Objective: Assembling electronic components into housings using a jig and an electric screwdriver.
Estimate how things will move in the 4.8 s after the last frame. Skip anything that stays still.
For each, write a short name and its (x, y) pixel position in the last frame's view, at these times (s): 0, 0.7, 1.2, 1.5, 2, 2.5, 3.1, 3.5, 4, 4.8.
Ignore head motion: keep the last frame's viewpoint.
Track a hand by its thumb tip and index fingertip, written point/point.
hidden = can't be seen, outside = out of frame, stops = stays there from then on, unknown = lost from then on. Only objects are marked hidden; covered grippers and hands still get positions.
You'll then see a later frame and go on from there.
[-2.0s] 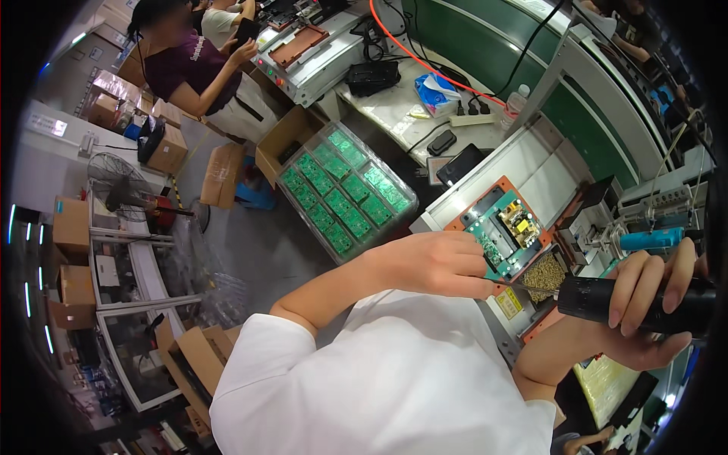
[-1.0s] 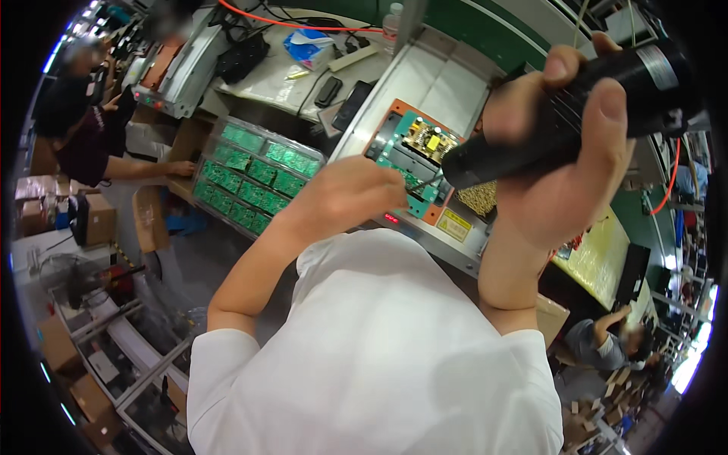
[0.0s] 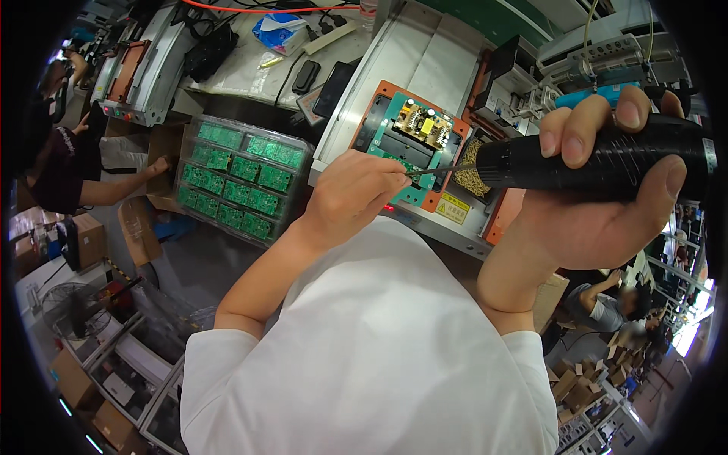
black electric screwdriver: (597, 157) (594, 203) (592, 224) (588, 242) (597, 229) (590, 190) (579, 181) (562, 171) (556, 168) (596, 246)
yellow power supply circuit board: (422, 124) (422, 124) (411, 129) (402, 137) (405, 157) (411, 159) (410, 158) (410, 158) (413, 156) (408, 145)
left hand: (400, 186)/(396, 182) (390, 189)/(380, 185) (382, 138)/(381, 132) (372, 151)/(369, 145) (375, 171)/(370, 165) (382, 185)/(380, 178) (378, 186)/(377, 180) (386, 186)/(382, 181) (392, 185)/(389, 180) (402, 187)/(402, 179)
right hand: (680, 197)/(659, 90) (660, 280)/(677, 164) (617, 254)/(629, 171) (616, 273)/(639, 192) (629, 265)/(654, 187) (625, 212)/(633, 144) (584, 184)/(616, 130) (547, 165)/(587, 125) (530, 161)/(573, 126) (636, 310)/(673, 218)

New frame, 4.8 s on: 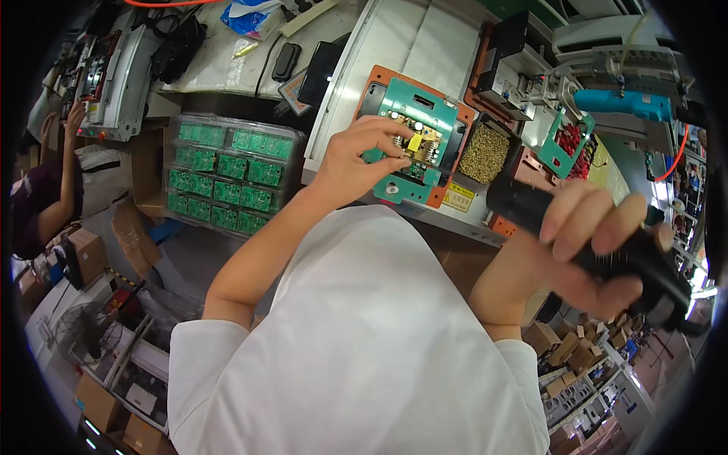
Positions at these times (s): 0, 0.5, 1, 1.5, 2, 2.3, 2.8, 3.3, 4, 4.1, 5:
black electric screwdriver: (597, 241) (584, 245) (580, 241) (553, 192) (542, 170) (535, 164) (530, 156) (566, 208) (564, 140) (549, 120) (542, 112)
left hand: (398, 163)/(398, 156) (399, 173)/(397, 164) (404, 175)/(405, 167) (387, 148)/(387, 138) (380, 142)/(383, 133) (385, 143)/(384, 135) (401, 144)/(400, 136) (403, 156)/(405, 148) (404, 145)/(403, 118) (405, 144)/(404, 121) (412, 146)/(410, 126)
right hand: (631, 305)/(672, 226) (612, 315)/(653, 234) (586, 308)/(637, 221) (534, 210)/(564, 134) (509, 167)/(544, 108) (504, 169)/(526, 112) (507, 168)/(524, 112) (580, 256)/(605, 168) (555, 149)/(577, 86) (523, 117)/(547, 66) (510, 108)/(532, 57)

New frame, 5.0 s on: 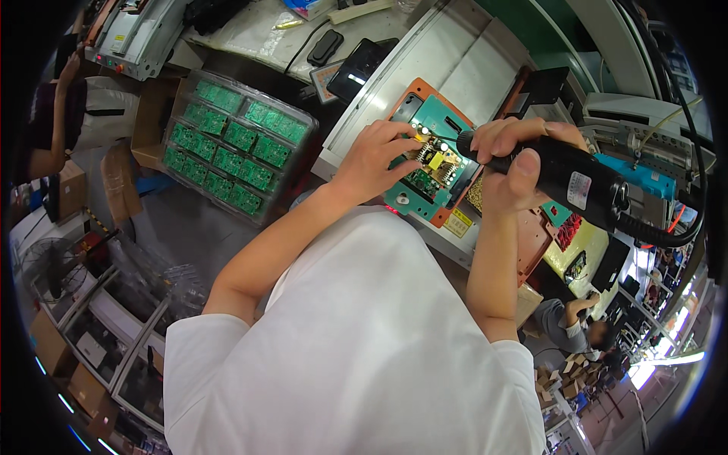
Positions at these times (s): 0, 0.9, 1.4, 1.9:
black electric screwdriver: (553, 171) (543, 128) (286, 15) (286, 1)
left hand: (415, 165)/(418, 146) (422, 156)/(429, 122) (287, 50)/(280, 43) (285, 20)/(278, 4)
right hand: (527, 161)/(558, 119) (517, 118)/(532, 92) (444, 144)/(452, 120) (429, 248)/(430, 240)

